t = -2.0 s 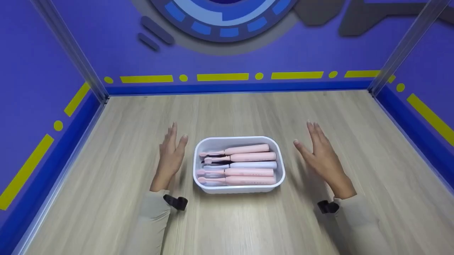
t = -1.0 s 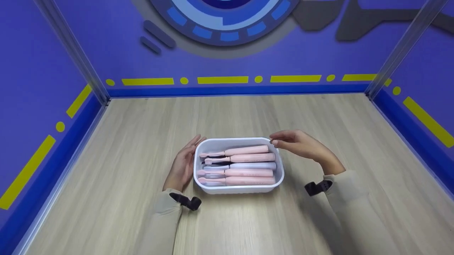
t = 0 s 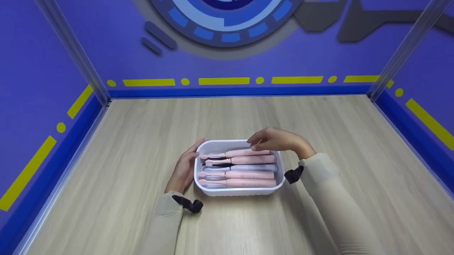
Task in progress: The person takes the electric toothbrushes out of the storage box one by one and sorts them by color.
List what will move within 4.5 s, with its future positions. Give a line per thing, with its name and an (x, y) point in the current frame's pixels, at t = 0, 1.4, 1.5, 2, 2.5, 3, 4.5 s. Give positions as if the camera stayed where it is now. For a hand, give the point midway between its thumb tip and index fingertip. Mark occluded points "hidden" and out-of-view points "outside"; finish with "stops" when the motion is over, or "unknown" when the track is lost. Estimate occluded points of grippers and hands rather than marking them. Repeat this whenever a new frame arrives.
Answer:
pink electric toothbrush: (236, 153) (236, 153) (236, 153) (236, 153) (235, 153) (236, 153) (243, 139)
right hand: (254, 149) (252, 155) (253, 155) (246, 156) (247, 157) (246, 156) (255, 144)

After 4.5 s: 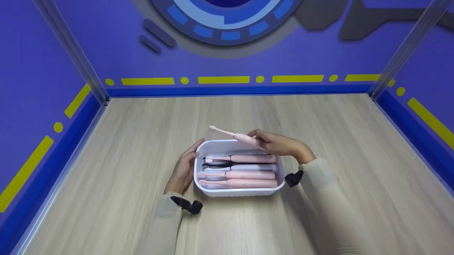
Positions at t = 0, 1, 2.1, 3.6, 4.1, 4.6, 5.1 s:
pink electric toothbrush: (243, 138) (260, 127) (282, 121) (299, 120) stops
right hand: (256, 143) (266, 137) (285, 128) (299, 124) stops

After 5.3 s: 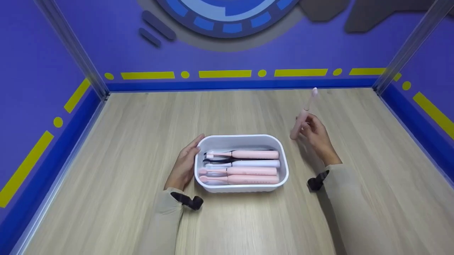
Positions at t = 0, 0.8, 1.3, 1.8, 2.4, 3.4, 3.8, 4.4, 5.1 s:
right hand: (303, 121) (304, 122) (304, 121) (303, 121) (306, 120) (315, 118) (309, 120) (290, 124) (270, 136)

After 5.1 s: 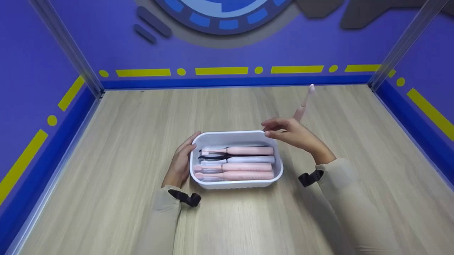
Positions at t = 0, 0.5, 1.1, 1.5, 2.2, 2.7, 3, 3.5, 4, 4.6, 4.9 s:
right hand: (266, 133) (256, 143) (253, 146) (251, 148) (247, 151) (249, 154) (249, 155) (248, 155) (249, 154) (253, 153) (254, 153)

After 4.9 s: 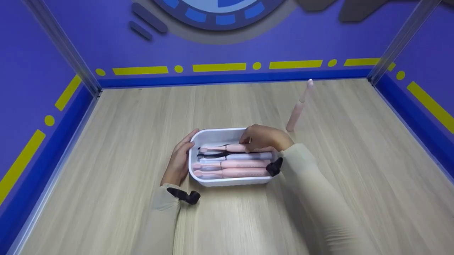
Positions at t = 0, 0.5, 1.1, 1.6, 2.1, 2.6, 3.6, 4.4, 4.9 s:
pink electric toothbrush: (237, 148) (237, 147) (237, 146) (238, 144) (239, 142) (240, 140) (246, 131) (259, 118) (268, 113)
right hand: (252, 150) (252, 150) (251, 150) (248, 148) (249, 148) (249, 144) (255, 137) (264, 127) (271, 123)

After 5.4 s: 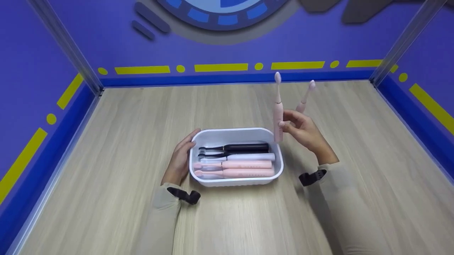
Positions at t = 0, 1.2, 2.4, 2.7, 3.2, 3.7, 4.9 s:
pink electric toothbrush: (278, 110) (294, 110) (311, 109) stops
right hand: (280, 122) (295, 121) (309, 118) (311, 118) (312, 119) (312, 118) (310, 116)

